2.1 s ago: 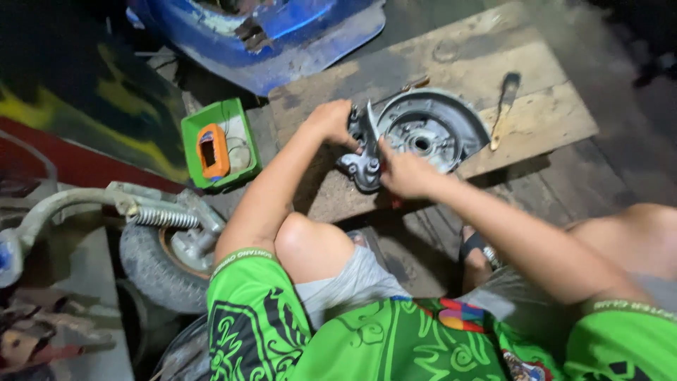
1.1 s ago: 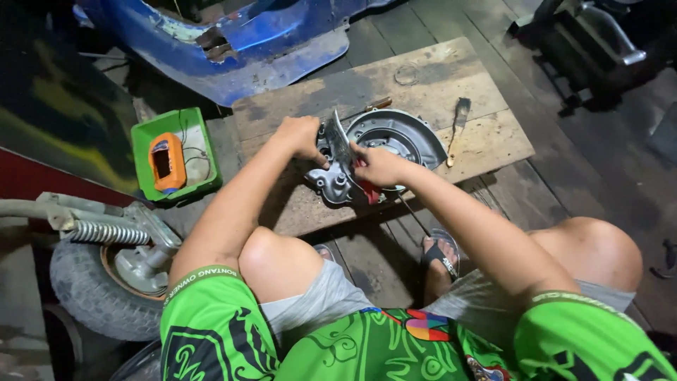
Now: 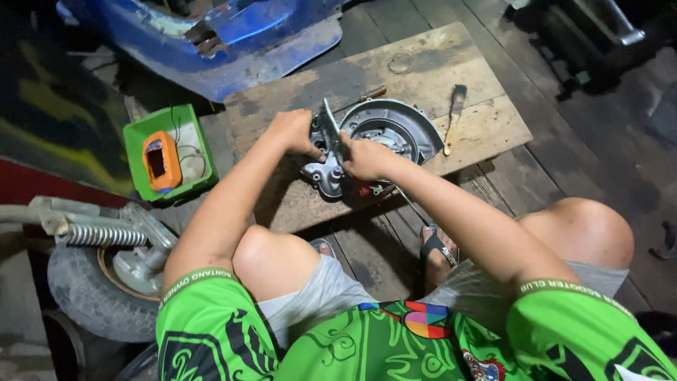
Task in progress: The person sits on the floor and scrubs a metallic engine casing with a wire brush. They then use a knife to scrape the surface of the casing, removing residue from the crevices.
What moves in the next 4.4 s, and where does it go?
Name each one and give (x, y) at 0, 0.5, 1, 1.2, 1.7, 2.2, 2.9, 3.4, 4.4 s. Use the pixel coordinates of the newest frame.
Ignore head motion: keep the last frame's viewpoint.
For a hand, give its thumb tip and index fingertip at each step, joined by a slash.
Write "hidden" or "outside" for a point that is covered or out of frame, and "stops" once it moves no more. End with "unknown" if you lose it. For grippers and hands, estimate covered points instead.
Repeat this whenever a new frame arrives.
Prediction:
wire brush with red handle: (340, 146) (343, 145) (346, 163) (337, 149) (344, 160) (340, 157) (344, 159) (344, 156) (343, 150)
right hand: (346, 168)/(342, 136) (348, 170)/(342, 138) (350, 184)/(344, 150) (341, 169)/(337, 137) (349, 180)/(343, 146) (345, 178)/(341, 146) (348, 180)/(342, 148) (347, 176)/(343, 145) (348, 168)/(342, 139)

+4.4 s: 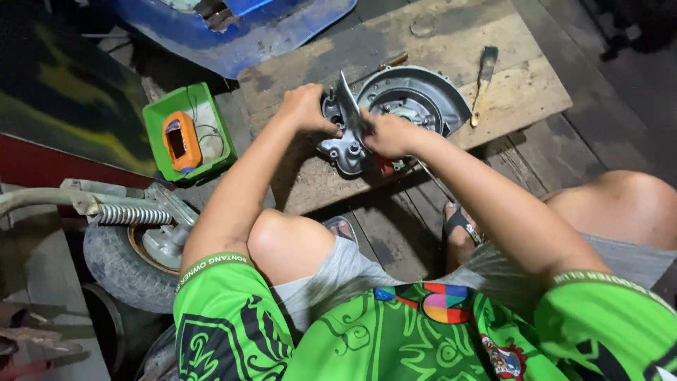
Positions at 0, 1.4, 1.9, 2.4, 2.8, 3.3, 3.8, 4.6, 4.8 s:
wire brush with red handle: (361, 124) (361, 125) (356, 117) (357, 117) (356, 115) (490, 46) (478, 74) stops
left hand: (339, 134)/(321, 103) (339, 135)/(321, 103) (338, 135)/(321, 104) (339, 133)/(321, 103) (336, 132)/(322, 101) (343, 134)/(323, 90) (343, 132)/(324, 92) (342, 132)/(328, 90) (343, 134)/(336, 85)
right hand: (366, 143)/(360, 113) (366, 145)/(358, 115) (361, 143)/(357, 110) (363, 146)/(355, 111) (362, 132)/(354, 105) (489, 75)/(484, 45) (488, 100)/(483, 60) (489, 88)/(483, 73) (482, 85)/(476, 77)

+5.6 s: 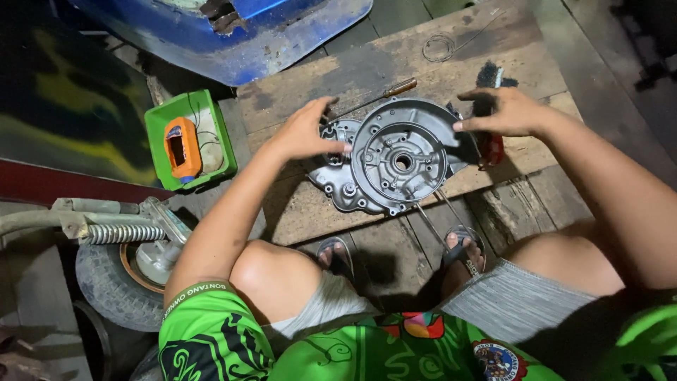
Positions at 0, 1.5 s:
left hand: (352, 150)/(335, 100) (350, 115)/(331, 63)
right hand: (455, 127)/(461, 99) (453, 140)/(434, 83)

